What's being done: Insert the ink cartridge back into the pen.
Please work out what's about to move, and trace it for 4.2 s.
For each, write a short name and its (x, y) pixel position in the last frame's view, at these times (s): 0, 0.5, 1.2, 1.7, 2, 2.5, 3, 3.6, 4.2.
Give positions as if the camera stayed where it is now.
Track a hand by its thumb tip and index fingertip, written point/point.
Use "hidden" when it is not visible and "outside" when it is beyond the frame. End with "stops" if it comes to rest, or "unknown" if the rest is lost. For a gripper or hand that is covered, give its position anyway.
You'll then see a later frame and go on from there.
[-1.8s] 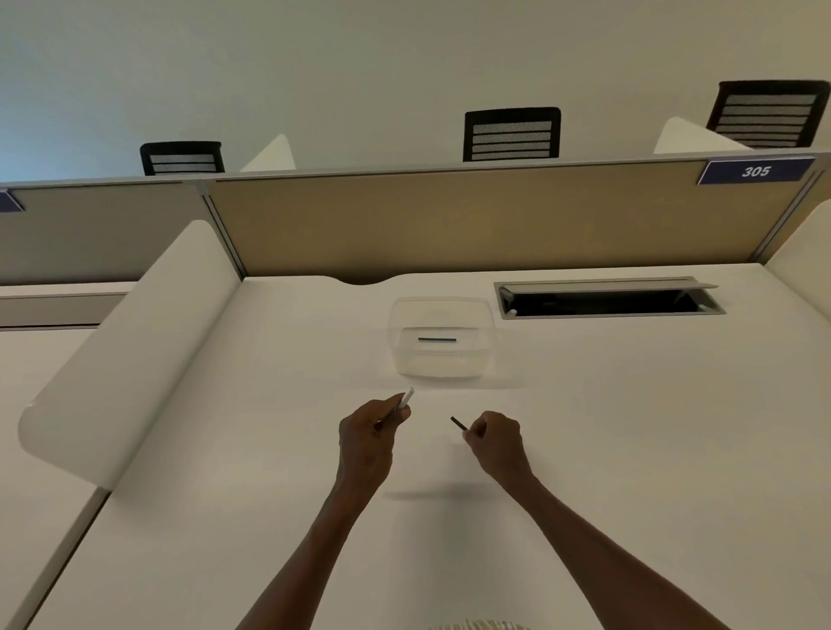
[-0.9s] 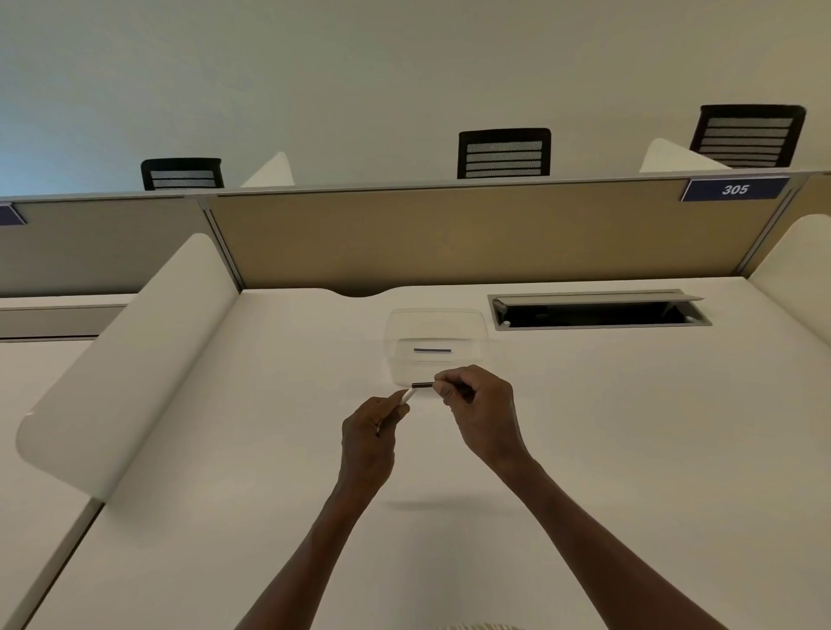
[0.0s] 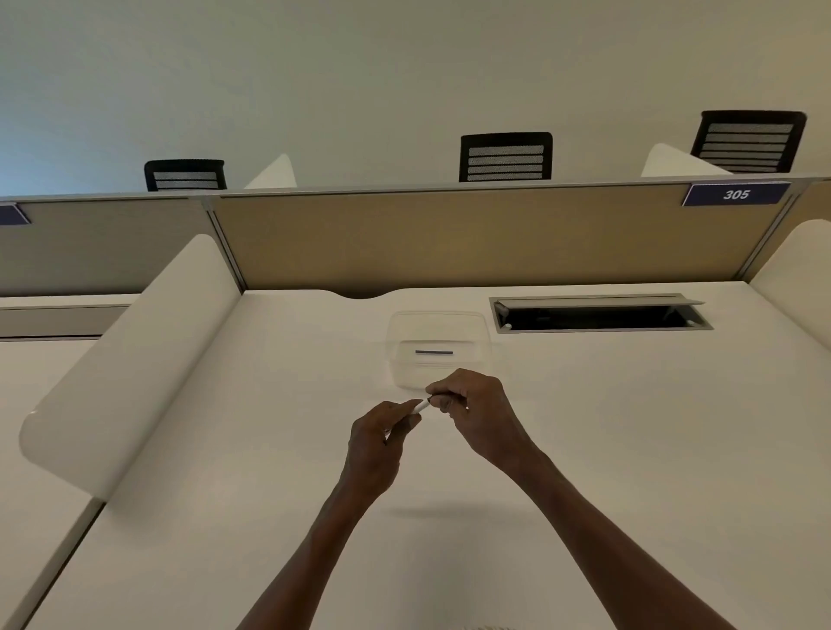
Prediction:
white pen with black cap: (403, 421) (380, 418) (374, 414) (374, 408) (378, 409) (382, 384) (371, 383) (362, 385) (362, 381)
left hand: (414, 418)/(423, 400) (410, 411)/(420, 397) (404, 408)/(414, 402) (400, 409)/(411, 400) (406, 410)/(415, 402) (394, 395)/(384, 369) (387, 379)/(394, 377) (376, 380)/(384, 379) (378, 376)/(386, 374)
right hand: (437, 394)/(430, 385) (430, 398)/(424, 398) (428, 405)/(442, 415) (425, 397)/(429, 426) (424, 407)/(445, 421) (424, 381)/(426, 415) (421, 382)/(428, 414) (408, 392)/(430, 405) (405, 377)/(418, 404)

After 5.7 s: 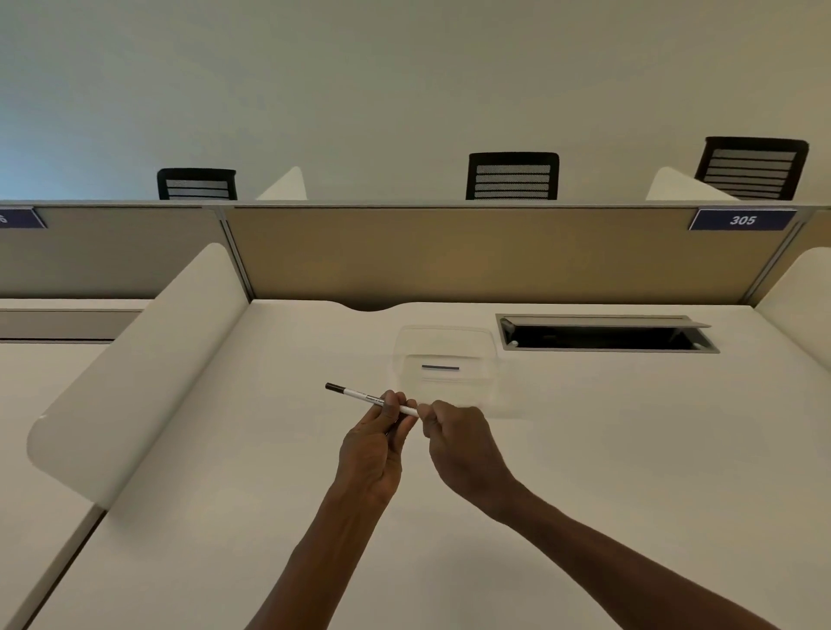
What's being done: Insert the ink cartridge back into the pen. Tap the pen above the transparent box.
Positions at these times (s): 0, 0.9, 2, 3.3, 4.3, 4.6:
white pen with black cap: (382, 403) (390, 407) (489, 420) (455, 416) (466, 445) (466, 437)
left hand: (393, 397)/(404, 398) (405, 396)/(419, 398) (403, 452)/(378, 432) (400, 484)/(361, 449) stops
right hand: (422, 403)/(433, 436) (419, 390)/(426, 410) (467, 343)/(454, 372) (457, 349)/(464, 382) (444, 351)/(455, 397) (442, 355)/(453, 399)

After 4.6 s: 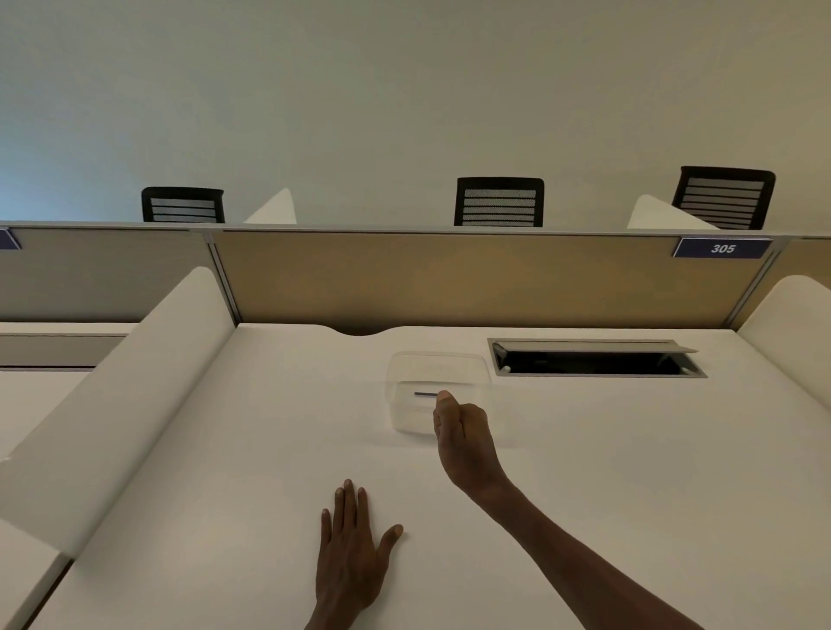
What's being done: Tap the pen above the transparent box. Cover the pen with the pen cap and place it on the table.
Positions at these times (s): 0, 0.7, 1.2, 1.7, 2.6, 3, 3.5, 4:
white pen with black cap: (466, 477) (464, 457) (462, 444) (459, 436) (431, 485) (448, 495) (443, 492) (440, 496)
left hand: (394, 522)/(353, 486) (395, 523)/(353, 486) (393, 518)/(353, 485) (427, 479)/(439, 477) (421, 463)/(429, 462) (444, 511)/(443, 528) (418, 518)/(412, 480) (421, 517)/(412, 481)
right hand: (441, 391)/(453, 437) (445, 395)/(455, 444) (466, 375)/(455, 409) (487, 385)/(466, 395) (441, 516)/(442, 517) (453, 521)/(459, 539) (444, 515)/(449, 519) (444, 521)/(450, 524)

